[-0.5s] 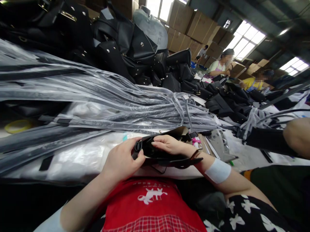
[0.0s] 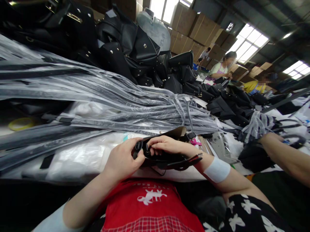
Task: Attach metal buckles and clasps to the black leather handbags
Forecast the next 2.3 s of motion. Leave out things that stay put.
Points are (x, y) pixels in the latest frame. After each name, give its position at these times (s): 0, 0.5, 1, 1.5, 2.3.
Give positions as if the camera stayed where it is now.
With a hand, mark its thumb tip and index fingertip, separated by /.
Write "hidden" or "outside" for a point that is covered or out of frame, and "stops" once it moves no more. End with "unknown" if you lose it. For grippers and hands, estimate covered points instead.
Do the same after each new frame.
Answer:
black leather handbag: (164, 155) (165, 155) (166, 156) (170, 161) (165, 154)
right hand: (152, 148)/(146, 151) (147, 156)/(144, 156) (153, 148)/(159, 151) (151, 152)/(155, 152) (156, 141)/(151, 142)

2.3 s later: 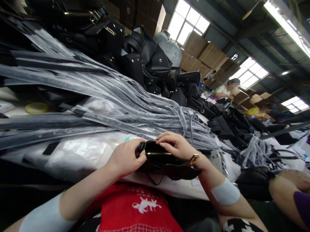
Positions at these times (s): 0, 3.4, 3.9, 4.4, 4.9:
black leather handbag: (176, 98) hidden (180, 92) (195, 89) (168, 136)

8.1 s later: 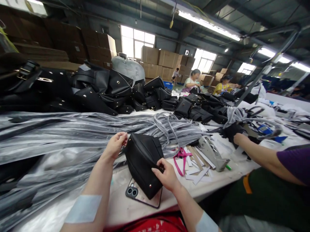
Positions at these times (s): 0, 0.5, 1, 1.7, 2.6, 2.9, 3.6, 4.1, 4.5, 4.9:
black leather handbag: (144, 162) (140, 163) (138, 160) (138, 150) (136, 167) (136, 170) (137, 162) (136, 164) (135, 169) (138, 181)
left hand: (129, 134)/(128, 137) (119, 138)/(119, 137) (144, 191)/(145, 186) (97, 159)/(100, 162) (126, 157)/(130, 158) (131, 160)/(130, 157) (132, 167)/(134, 170) (119, 179)/(119, 186) (119, 166)/(116, 161) (123, 161)/(123, 160)
right hand: (155, 167)/(158, 169) (155, 152)/(155, 156) (155, 151)/(154, 155) (143, 137)/(142, 130) (133, 168)/(132, 168) (134, 170)/(130, 169) (140, 162)/(141, 164) (148, 154)/(145, 159) (131, 184)/(130, 192) (130, 172)/(132, 175)

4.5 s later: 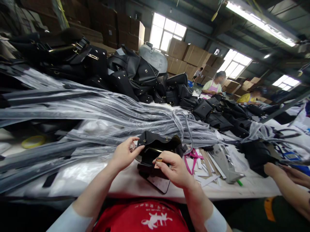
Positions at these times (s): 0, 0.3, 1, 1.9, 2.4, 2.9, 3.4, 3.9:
black leather handbag: (157, 153) (156, 165) (159, 159) (159, 164) (158, 162) (160, 160) (159, 161) (161, 150)
left hand: (142, 146)/(139, 142) (145, 144)/(144, 143) (146, 140)/(142, 149) (145, 142)/(145, 144) (145, 139)/(146, 142) (146, 138)/(145, 144) (147, 139)/(146, 145) (147, 136)/(145, 142)
right hand: (158, 164)/(155, 171) (151, 154)/(151, 157) (143, 150)/(143, 153) unknown

